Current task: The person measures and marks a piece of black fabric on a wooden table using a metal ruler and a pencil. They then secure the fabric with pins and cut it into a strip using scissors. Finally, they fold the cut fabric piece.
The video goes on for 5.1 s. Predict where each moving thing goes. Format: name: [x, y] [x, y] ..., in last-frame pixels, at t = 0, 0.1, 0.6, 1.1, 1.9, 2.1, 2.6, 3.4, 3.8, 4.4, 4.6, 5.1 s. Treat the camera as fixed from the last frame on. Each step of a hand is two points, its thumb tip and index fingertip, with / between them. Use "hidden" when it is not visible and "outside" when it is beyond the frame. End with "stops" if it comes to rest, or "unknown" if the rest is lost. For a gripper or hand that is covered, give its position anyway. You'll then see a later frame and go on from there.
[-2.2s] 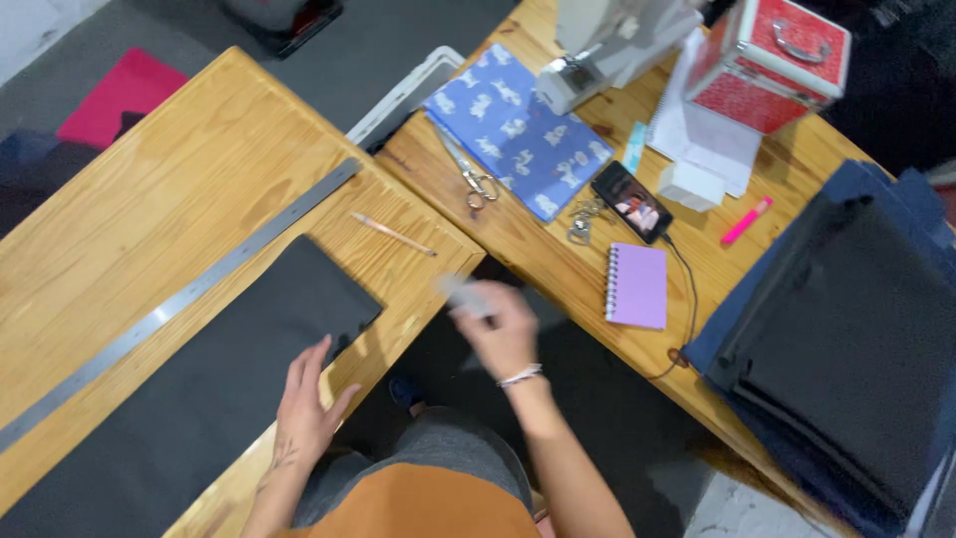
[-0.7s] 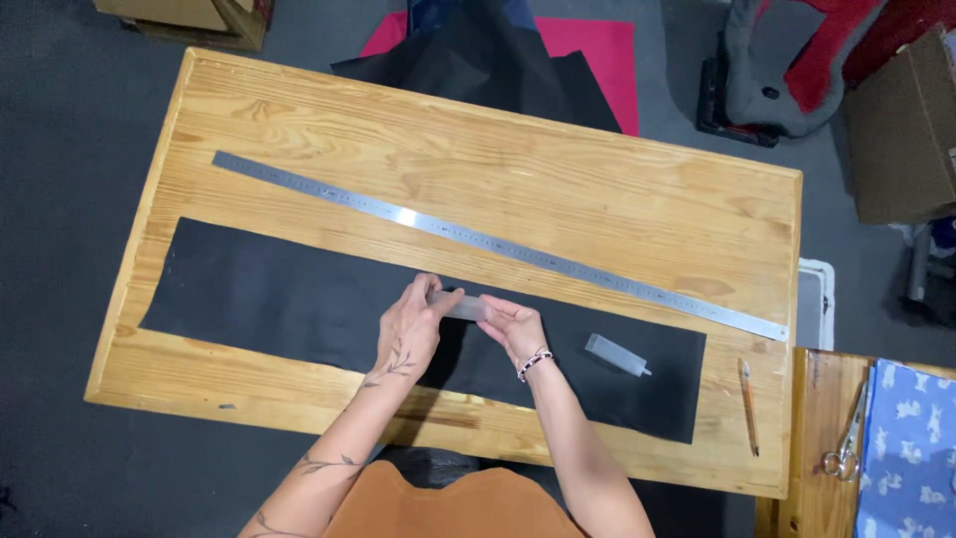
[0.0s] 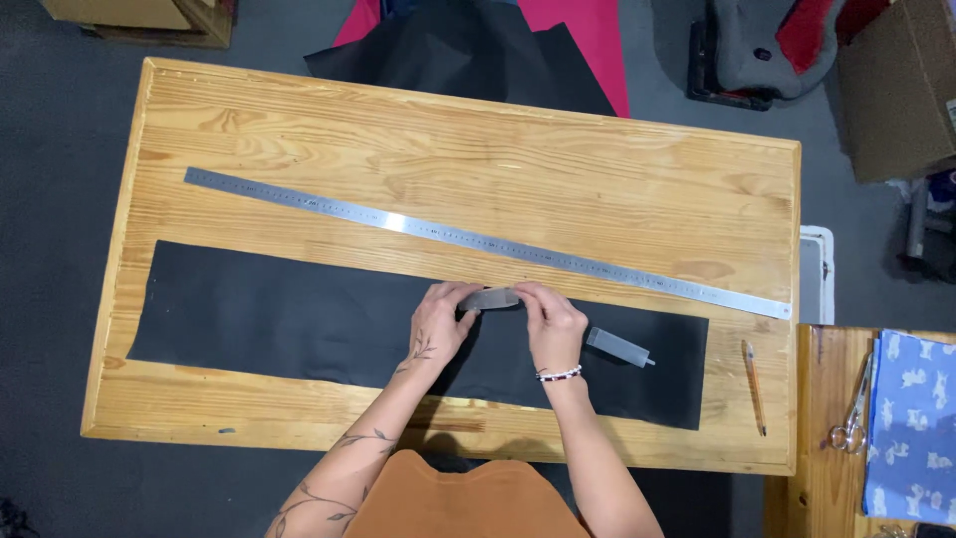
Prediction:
translucent plastic pin case body: [488, 299] [489, 298] [447, 255] stops
bunch of sewing pins: hidden [522, 295] [531, 326] stops
long black fabric strip: [418, 333] [418, 333] [418, 333] [418, 333] [418, 333] [418, 333] [418, 333] [418, 333] [413, 329] [443, 350] [467, 370] [467, 370]
left hand: [474, 314]/[481, 289] [476, 310]/[482, 285] [455, 271]/[450, 244] [446, 320]/[434, 291] [607, 427]/[608, 406] [633, 432]/[629, 402] [679, 448]/[672, 406] [673, 440]/[664, 392] [664, 443]/[653, 415] [657, 460]/[652, 427] [656, 462]/[651, 430] [660, 471]/[650, 429]
right hand: [521, 287]/[514, 287] [535, 291]/[532, 285] [538, 327]/[536, 322] [566, 354]/[565, 350] [696, 377]/[700, 374] [713, 373]/[723, 375] [679, 377]/[681, 373] [674, 381]/[668, 377] [671, 378]/[691, 366] [654, 384]/[679, 370] [660, 370]/[677, 367] [540, 339]/[542, 326]

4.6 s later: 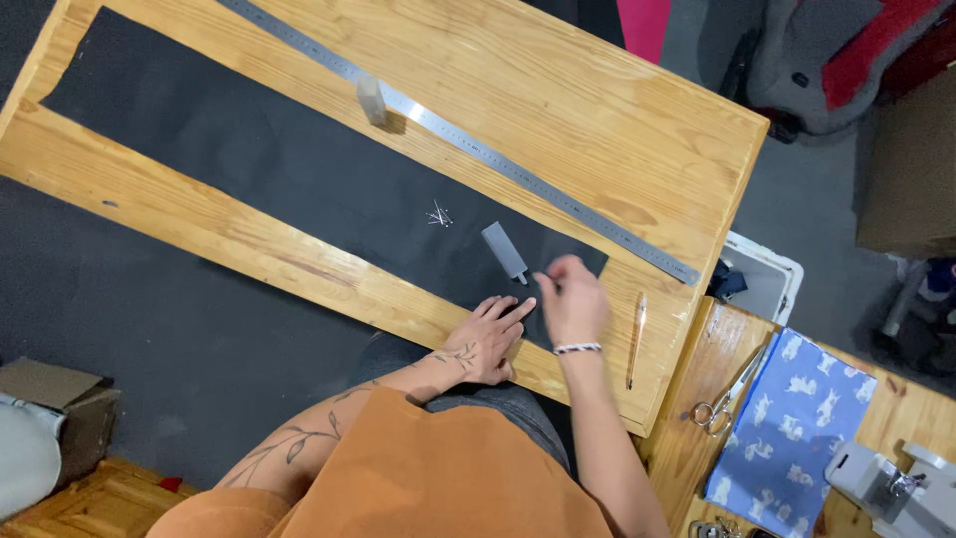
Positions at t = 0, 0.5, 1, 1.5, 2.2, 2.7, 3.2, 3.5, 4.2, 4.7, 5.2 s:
long black fabric strip: [323, 187] [323, 187] [323, 187] [323, 187] [330, 186] [336, 186] [336, 186] [336, 186] [336, 186] [330, 190] [309, 172]
left hand: [502, 366]/[511, 338] [504, 377]/[510, 337] [454, 306]/[449, 277] [447, 286]/[434, 253] [435, 292]/[419, 283] [443, 300]/[430, 273] [456, 310]/[447, 257] [375, 255]/[377, 235] [319, 225]/[314, 193] [327, 239]/[325, 201] [323, 253]/[325, 201]
right hand: [535, 278]/[551, 278] [443, 230]/[447, 216] [477, 259]/[477, 253] [460, 258]/[460, 256] [447, 250]/[457, 245] [470, 256]/[478, 251] [497, 249]/[504, 242] [496, 238]/[494, 232] [360, 215]/[360, 210] [354, 211]/[354, 209] [360, 209]/[367, 197]

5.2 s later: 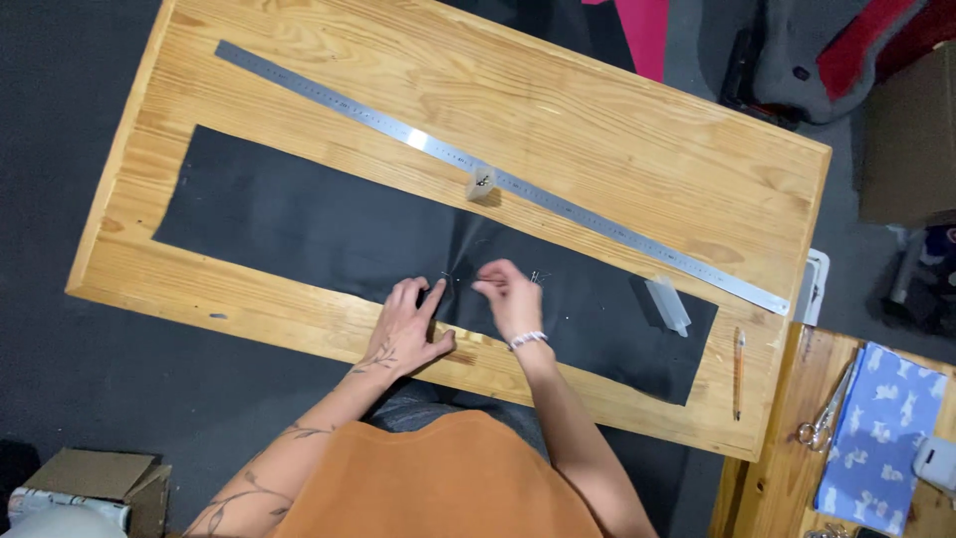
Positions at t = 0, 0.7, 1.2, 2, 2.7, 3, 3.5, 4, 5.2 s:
left hand: [448, 336]/[442, 284] [438, 334]/[433, 281] [388, 301]/[365, 266] [344, 271]/[321, 244] [356, 276]/[324, 242] [364, 281]/[332, 238] [355, 282]/[325, 242] [241, 256]/[222, 224] [238, 248]/[209, 205]
right hand: [475, 285]/[481, 274] [595, 304]/[599, 306] [433, 269]/[433, 262] [350, 246]/[347, 244] [353, 251]/[354, 232] [534, 295]/[548, 284] [541, 298]/[548, 289] [343, 245]/[345, 243] [233, 204]/[229, 202]

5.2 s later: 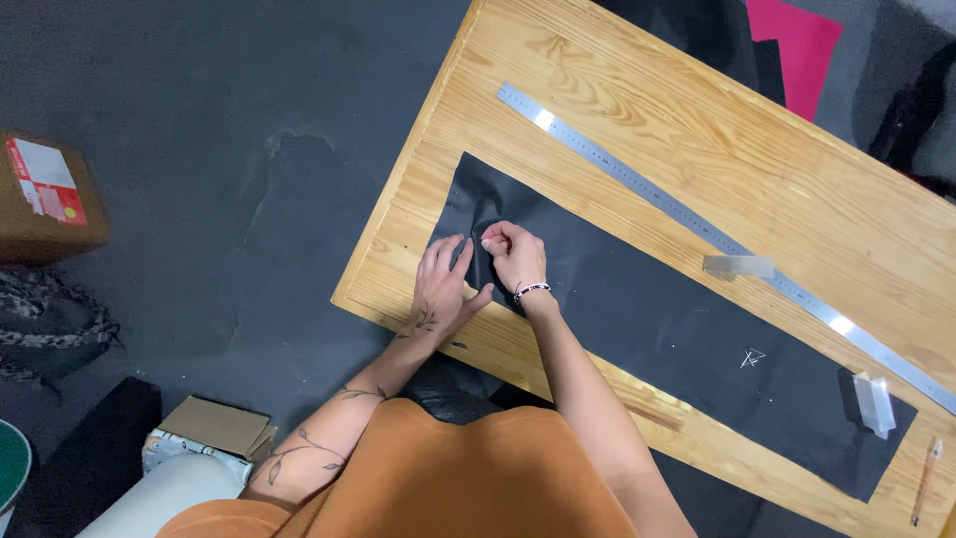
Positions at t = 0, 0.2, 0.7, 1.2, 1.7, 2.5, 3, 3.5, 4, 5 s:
translucent plastic pin case body: [738, 266] [738, 266] [738, 266] [738, 266] [738, 266] [738, 266] [738, 266] [749, 286] [779, 328] [790, 298]
bunch of sewing pins: [753, 357] [753, 357] [753, 357] [753, 357] [753, 357] [753, 357] [753, 357] [747, 370] [815, 346] hidden
left hand: [490, 287]/[472, 242] [492, 293]/[474, 245] [509, 299]/[499, 247] [651, 379]/[665, 344] [667, 364]/[668, 335] [685, 399]/[674, 350] [722, 349]/[712, 303] [760, 304]/[762, 273] [768, 340]/[793, 314] [788, 317]/[797, 284]
right hand: [487, 242]/[484, 239] [488, 240]/[491, 225] [681, 312]/[685, 306] [662, 346]/[671, 329] [673, 346]/[674, 340] [679, 355]/[695, 346] [731, 366]/[741, 343] [733, 364]/[741, 366] [794, 338]/[802, 341] [774, 350]/[773, 349]

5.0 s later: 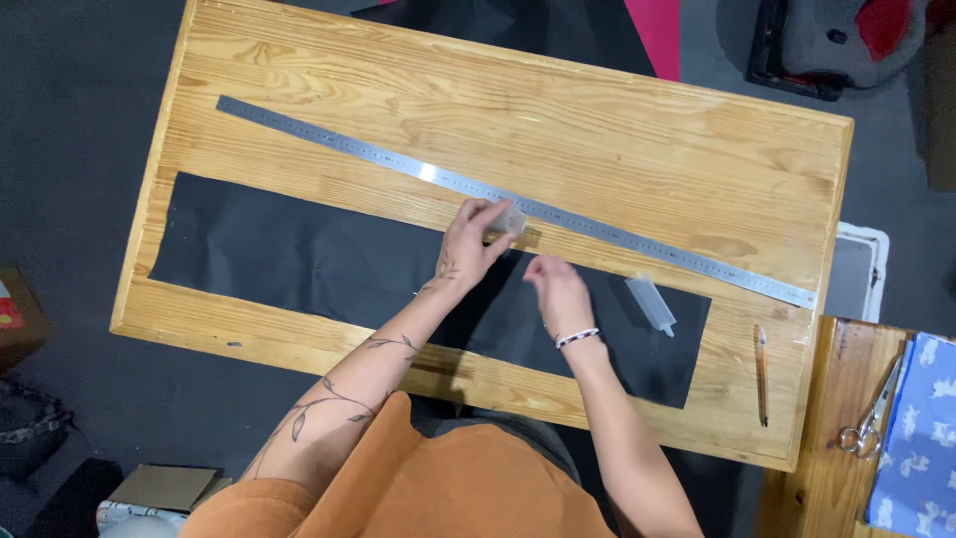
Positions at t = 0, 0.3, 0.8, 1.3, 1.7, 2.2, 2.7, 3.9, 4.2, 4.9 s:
translucent plastic pin case body: [506, 218] [526, 235] [551, 218] [580, 249] [599, 254] [719, 265] [720, 276] stops
translucent plastic pin case cap with tab: [650, 303] [650, 303] [640, 289] [627, 267] [628, 262] [720, 276] [720, 285] stops
long black fabric strip: [426, 287] [426, 287] [426, 287] [426, 287] [426, 287] [426, 287] [426, 287] [418, 270] [436, 237] [414, 219]
silver metal scissors: [875, 412] [875, 412] [875, 412] [875, 412] [875, 412] [875, 412] [856, 417] [632, 301] [607, 299] [548, 339]
left hand: [512, 237]/[508, 202] [527, 251]/[535, 220] [555, 234]/[556, 197] [570, 264]/[589, 240] [587, 293]/[614, 215] [546, 287]/[524, 227] [426, 292]/[352, 236] [304, 237]/[291, 233] [307, 166]/[303, 165] [442, 343]/[424, 308]
right hand: [526, 274]/[529, 274] [540, 239]/[543, 239] [629, 299]/[647, 279] [603, 271]/[619, 252] [611, 267]/[626, 253] [722, 259]/[734, 257] [839, 442]/[839, 449] [620, 333]/[643, 337] [603, 329]/[623, 330] [545, 369]/[563, 377]

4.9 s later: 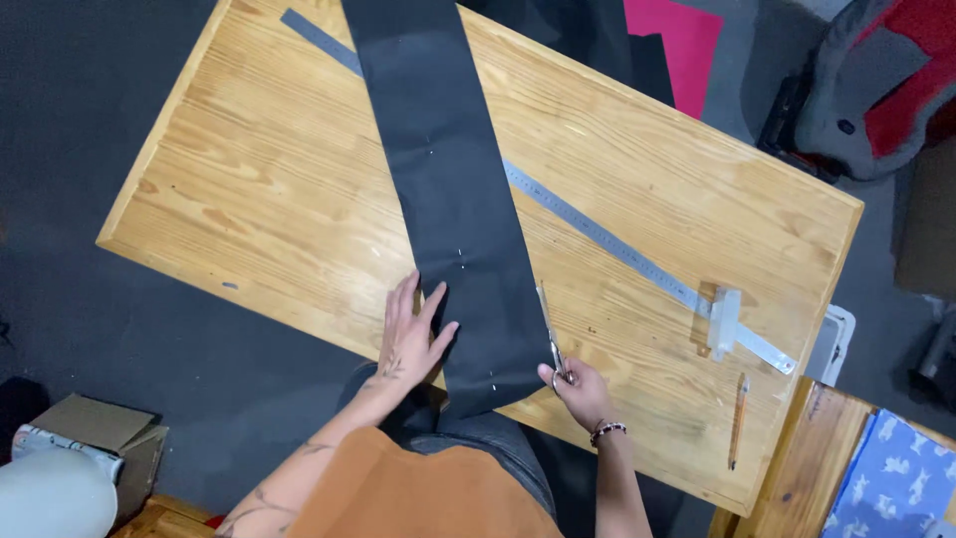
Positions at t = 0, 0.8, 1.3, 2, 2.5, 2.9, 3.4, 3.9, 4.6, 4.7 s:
long black fabric strip: [450, 194] [451, 271] [467, 285] [467, 285] [469, 284] [469, 283] [469, 283] [466, 284] stops
silver metal scissors: [553, 341] [494, 463] [474, 504] [454, 471] [454, 473] [454, 472] [450, 472] [450, 470] [446, 461] [446, 461]
left hand: [454, 323]/[444, 284] [444, 400]/[437, 392] [447, 435]/[445, 422] [448, 431]/[446, 420] [448, 431]/[446, 420] [447, 430]/[445, 421] [448, 431]/[446, 421] [444, 431]/[442, 422] [441, 442]/[440, 432] [442, 433]/[438, 422]
right hand: [544, 370]/[558, 381] [479, 490]/[507, 503] [452, 536]/outside [437, 502]/[447, 529] [437, 502]/[448, 529] [437, 504]/[445, 529] [432, 502]/[445, 530] [431, 499]/[449, 526] [428, 482]/[441, 516] [426, 485]/[441, 519]

